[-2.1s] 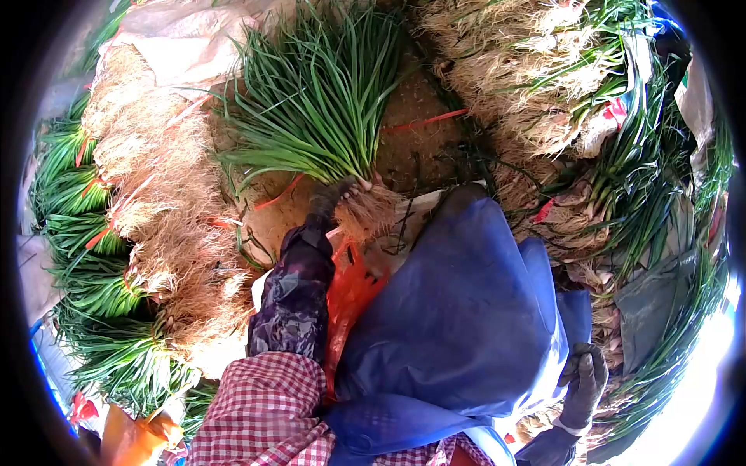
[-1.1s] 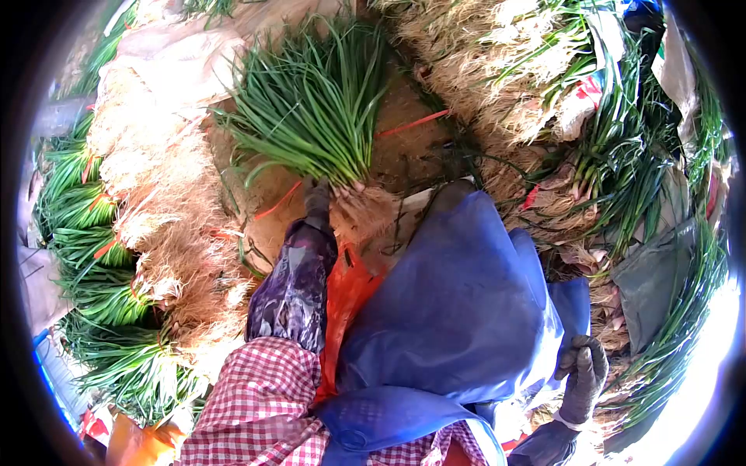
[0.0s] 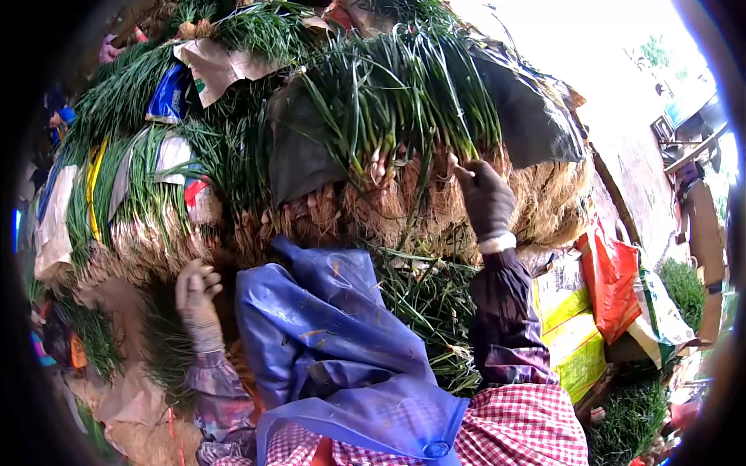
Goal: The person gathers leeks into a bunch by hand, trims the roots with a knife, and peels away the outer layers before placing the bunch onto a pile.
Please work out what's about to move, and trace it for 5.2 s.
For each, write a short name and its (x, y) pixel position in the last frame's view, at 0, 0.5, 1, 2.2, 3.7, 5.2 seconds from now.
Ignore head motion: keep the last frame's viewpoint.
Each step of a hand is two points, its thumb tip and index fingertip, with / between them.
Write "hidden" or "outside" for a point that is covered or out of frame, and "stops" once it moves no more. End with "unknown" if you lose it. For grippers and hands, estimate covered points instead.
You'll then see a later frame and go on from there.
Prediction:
small bunch of leeks: hidden (400, 177) (394, 232) (315, 216) (399, 214) (362, 218)
left hand: (194, 275)/(197, 262) (390, 221)/(399, 237) (384, 290)/(381, 300) (368, 215)/(392, 213) (406, 237)/(415, 237) (363, 256)/(385, 271)
right hand: (457, 172)/(468, 168) (403, 247)/(412, 225) (426, 208)/(412, 216) (448, 195)/(457, 197) (435, 213)/(431, 216) (430, 211)/(416, 219)

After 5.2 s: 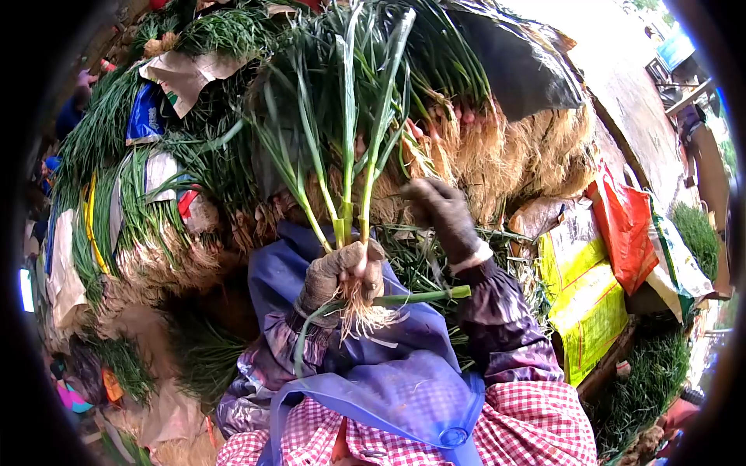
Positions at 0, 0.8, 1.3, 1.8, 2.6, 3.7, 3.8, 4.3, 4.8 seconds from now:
small bunch of leeks: (342, 204) (352, 214) (331, 214) (280, 204) (301, 206) (313, 194) (307, 196) (289, 208) (295, 224)
left hand: (349, 245)/(375, 257) (362, 252)/(378, 274) (336, 243)/(360, 257) (301, 229)/(325, 231) (365, 216)/(377, 206) (365, 207)/(369, 202) (355, 208)/(361, 203) (331, 226)/(339, 222) (322, 242)/(345, 252)
right hand: (419, 182)/(405, 192) (393, 176)/(386, 189) (415, 305)/(415, 292) (441, 297)/(450, 279) (400, 190)/(411, 181) (377, 182)/(376, 181) (377, 183)/(377, 178) (432, 95)/(446, 77) (366, 200)/(364, 191)

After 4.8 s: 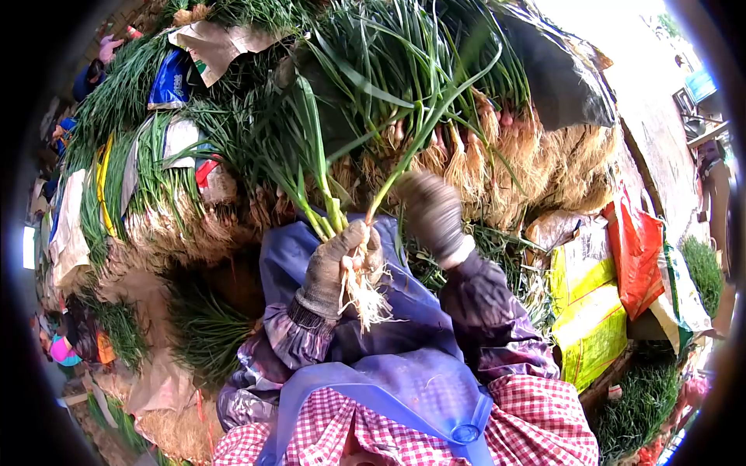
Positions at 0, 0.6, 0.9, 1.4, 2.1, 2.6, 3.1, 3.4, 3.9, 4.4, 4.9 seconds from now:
small bunch of leeks: (326, 204) (331, 223) (352, 217) (282, 206) (350, 206) (352, 221) (348, 223) (252, 220) (332, 203) (315, 219) (277, 215)
left hand: (353, 226)/(375, 239) (375, 264)/(381, 267) (390, 271)/(395, 264) (309, 261)/(329, 252) (411, 250)/(408, 241) (401, 259)/(400, 248) (377, 265)/(381, 256) (270, 272)/(272, 247) (377, 214)/(381, 212) (341, 238)/(357, 246) (309, 236)/(322, 232)
right hand: (399, 189)/(398, 179) (420, 223)/(415, 217) (399, 201)/(407, 198) (458, 218)/(466, 204) (417, 207)/(431, 182) (417, 221)/(422, 212) (401, 248)/(392, 232) (446, 201)/(451, 183) (397, 223)/(398, 212) (440, 179)/(437, 177) (487, 119)/(493, 120)

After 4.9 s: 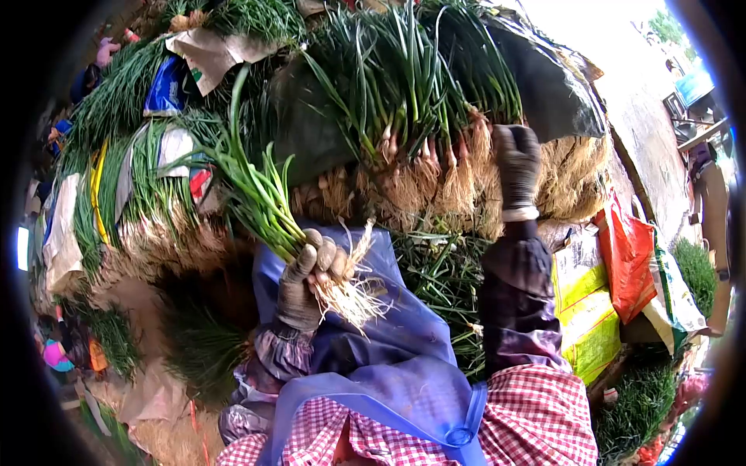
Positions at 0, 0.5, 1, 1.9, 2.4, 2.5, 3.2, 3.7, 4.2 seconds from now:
small bunch of leeks: (277, 227) (317, 210) (323, 225) (333, 228) (316, 240) (324, 238) (311, 237) (307, 225) (324, 214)
left hand: (309, 248)/(321, 244) (367, 231)/(375, 221) (348, 245)/(361, 244) (385, 264)/(388, 260) (361, 262)/(366, 259) (369, 262)/(372, 258) (335, 269)/(344, 250) (330, 244)/(346, 218) (360, 232)/(369, 221)
right hand: (480, 133)/(486, 134) (436, 189)/(441, 183) (401, 202)/(408, 202) (395, 188)/(405, 192) (391, 231)/(385, 233) (386, 251)/(382, 246) (435, 248)/(445, 246) (407, 154)/(423, 146) (411, 191)/(403, 188)

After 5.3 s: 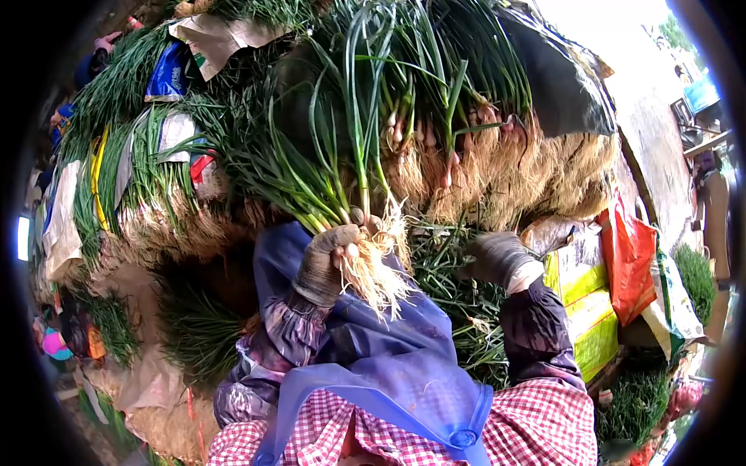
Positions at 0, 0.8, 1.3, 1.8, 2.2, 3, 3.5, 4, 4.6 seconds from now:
small bunch of leeks: (329, 204) (321, 217) (318, 222) (326, 209) (343, 210) (348, 213) (346, 209) (338, 217) (338, 215)
left hand: (353, 229)/(361, 216) (341, 243)/(361, 239) (337, 248)/(356, 252) (348, 244)/(364, 223) (378, 245)/(383, 237) (374, 243)/(376, 232) (357, 244)/(374, 222) (355, 247)/(360, 224) (351, 246)/(358, 233)
right hand: (463, 270)/(475, 259) (357, 227)/(347, 204) (356, 243)/(351, 224) (434, 192)/(442, 191) (412, 244)/(404, 222) (394, 213)/(393, 206) (407, 170)/(407, 167) (527, 181)/(520, 184) (426, 281)/(428, 272)

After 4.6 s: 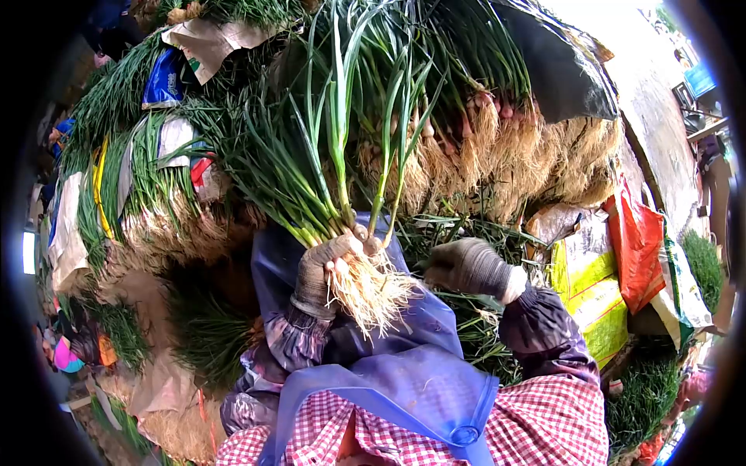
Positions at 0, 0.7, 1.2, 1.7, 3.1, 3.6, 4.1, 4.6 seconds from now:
small bunch of leeks: (335, 212) (332, 218) (331, 216) (334, 219) (298, 212) (283, 198) (301, 200) (321, 201)
left hand: (349, 243)/(356, 230) (371, 248)/(375, 247) (373, 243)/(376, 238) (365, 242)/(377, 240) (296, 241)/(327, 221) (303, 223)/(330, 190) (314, 228)/(327, 216) (335, 223)/(351, 213)
right hand: (429, 276)/(430, 266) (393, 181)/(400, 152) (454, 189)/(458, 176) (391, 278)/(392, 270) (366, 251)/(357, 233) (381, 126)/(410, 121) (383, 110)/(410, 108) (370, 207)/(375, 209)

